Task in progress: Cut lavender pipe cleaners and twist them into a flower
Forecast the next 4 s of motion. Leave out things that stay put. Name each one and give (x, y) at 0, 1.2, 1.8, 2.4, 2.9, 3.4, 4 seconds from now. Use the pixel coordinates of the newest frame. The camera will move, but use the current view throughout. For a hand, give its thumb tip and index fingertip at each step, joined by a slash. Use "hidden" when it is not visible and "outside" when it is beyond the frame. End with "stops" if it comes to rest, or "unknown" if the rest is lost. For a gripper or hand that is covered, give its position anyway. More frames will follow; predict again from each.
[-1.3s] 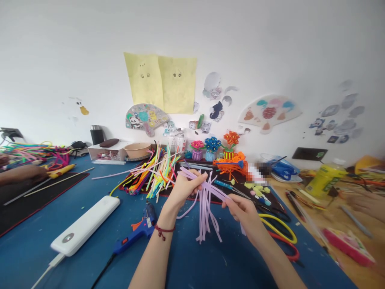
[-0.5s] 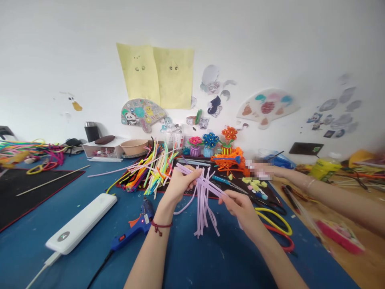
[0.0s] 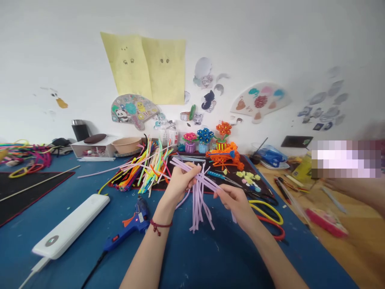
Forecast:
scissors with yellow and red handles: (259, 211) (259, 211) (256, 206) (228, 216) (226, 229) (175, 190) (193, 177)
bunch of lavender pipe cleaners: (205, 180) (200, 175) (337, 167) (284, 164) (292, 158) (239, 153) (231, 153)
left hand: (202, 167)/(198, 172) (220, 180)/(216, 184) (277, 233)/(273, 233) (239, 230)/(228, 232) (225, 243)/(218, 250) (193, 197)/(186, 185) (200, 180)/(194, 180)
right hand: (216, 189)/(215, 200) (217, 187)/(217, 198) (339, 183)/(333, 192) (293, 179)/(283, 186) (302, 176)/(292, 183) (248, 165)/(242, 173) (234, 166)/(230, 174)

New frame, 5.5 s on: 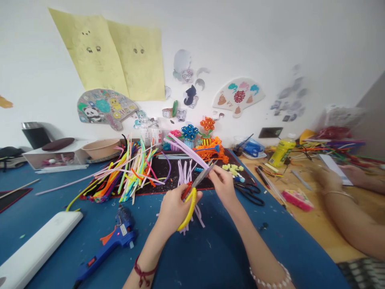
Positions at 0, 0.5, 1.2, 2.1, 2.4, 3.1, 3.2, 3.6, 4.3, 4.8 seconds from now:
scissors with yellow and red handles: (193, 191) (195, 194) (195, 192) (119, 187) (121, 190) (133, 186) (134, 185) (147, 186) (208, 201) (242, 204)
bunch of lavender pipe cleaners: (197, 159) (194, 161) hidden (186, 195) (173, 210) (207, 200) (210, 198) stops
left hand: (199, 193)/(191, 202) (202, 194)/(195, 207) (202, 191)/(194, 205) (141, 173)/(150, 188) (149, 174)/(156, 189) (150, 172)/(162, 187) (150, 172)/(163, 187) (162, 172)/(171, 188) (211, 211)/(215, 216) (182, 203)/(181, 203)
right hand: (208, 171)/(207, 179) (210, 171)/(210, 181) (213, 168)/(212, 176) (181, 199)/(177, 193) (181, 190)/(175, 185) (212, 186)/(210, 170) (215, 188)/(212, 169) (215, 172)/(213, 163) (201, 220)/(208, 190) (239, 219)/(251, 198)

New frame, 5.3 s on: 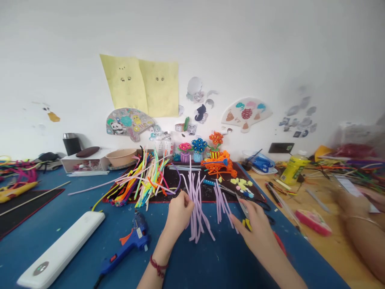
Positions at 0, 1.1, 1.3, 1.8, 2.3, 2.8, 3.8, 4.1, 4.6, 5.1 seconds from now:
bunch of long lavender pipe cleaners: (191, 195) (198, 204) (197, 203) (180, 199) (182, 201) (174, 193) (172, 194) (172, 195) (174, 203) (189, 204)
left hand: (188, 203)/(188, 205) (195, 191)/(195, 200) (192, 189)/(192, 202) (158, 179)/(162, 190) (162, 180)/(166, 192) (145, 184)/(151, 193) (143, 183)/(148, 192) (142, 183)/(147, 192) (146, 181)/(152, 192) (175, 182)/(177, 193)
right hand: (234, 214)/(238, 201) (194, 196)/(194, 210) (194, 198)/(197, 212) (197, 206)/(202, 220) (200, 208)/(195, 224) (211, 196)/(212, 202) (212, 190)/(211, 193) (212, 195)/(214, 200) (217, 180)/(206, 185) (193, 206)/(190, 218)

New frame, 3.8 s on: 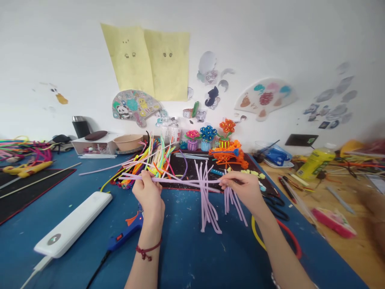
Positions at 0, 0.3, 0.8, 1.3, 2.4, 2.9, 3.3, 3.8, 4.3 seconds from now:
bunch of long lavender pipe cleaners: (177, 181) (178, 182) (180, 190) (195, 192) (200, 185) (200, 184) (200, 186) stops
left hand: (147, 168)/(152, 178) (145, 168)/(151, 178) (150, 166)/(156, 177) (181, 168)/(183, 181) (186, 171)/(192, 188) (189, 172)/(192, 188) (191, 173)/(193, 189) (187, 173)/(190, 177) (200, 182)/(198, 184)
right hand: (221, 179)/(219, 183) (221, 185)/(223, 190) (228, 170)/(215, 174) (200, 195)/(196, 207) (208, 189)/(206, 201) stops

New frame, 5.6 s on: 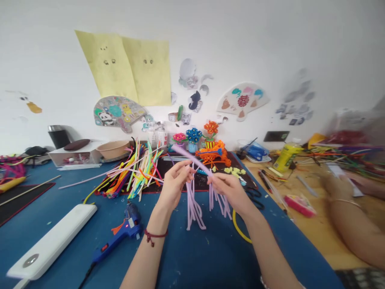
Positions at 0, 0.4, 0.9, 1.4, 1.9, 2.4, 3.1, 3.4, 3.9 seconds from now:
bunch of long lavender pipe cleaners: (206, 171) (293, 189) (284, 193) (236, 195) (218, 193) (212, 183) stops
short lavender pipe cleaner piece: hidden hidden hidden (211, 182) (195, 157) (210, 158) (212, 159) stops
left hand: (191, 168)/(192, 164) (227, 194)/(227, 197) (215, 187)/(214, 187) (210, 188)/(206, 196) (199, 166)/(196, 174) (212, 175)/(211, 180) stops
right hand: (213, 178)/(209, 185) (293, 190)/(284, 190) (285, 191)/(274, 192) (237, 187)/(229, 190) (217, 185)/(212, 188) (212, 181)/(205, 186) (213, 182)/(211, 193) stops

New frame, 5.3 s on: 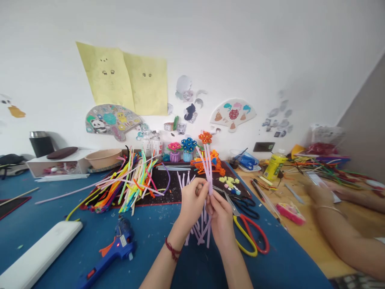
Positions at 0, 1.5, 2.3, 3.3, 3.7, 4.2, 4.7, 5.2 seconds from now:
bunch of long lavender pipe cleaners: (210, 191) (211, 192) (212, 191) (211, 187) (224, 191) (235, 202) (276, 218) (296, 217)
short lavender pipe cleaner piece: (205, 166) (207, 165) (207, 164) (209, 166) (194, 169) (180, 191) stops
left hand: (209, 185)/(209, 190) (209, 187)/(210, 191) (210, 187)/(211, 190) (213, 189)/(210, 188) (196, 183)/(194, 189) (240, 194)/(239, 198) (252, 207)/(250, 214) (246, 228)/(242, 227)
right hand: (210, 196)/(206, 193) (210, 198)/(208, 190) (211, 197)/(208, 192) (211, 194)/(205, 186) (225, 196)/(220, 191) (239, 210)/(231, 197) (276, 221)/(266, 223) (302, 225)/(288, 220)

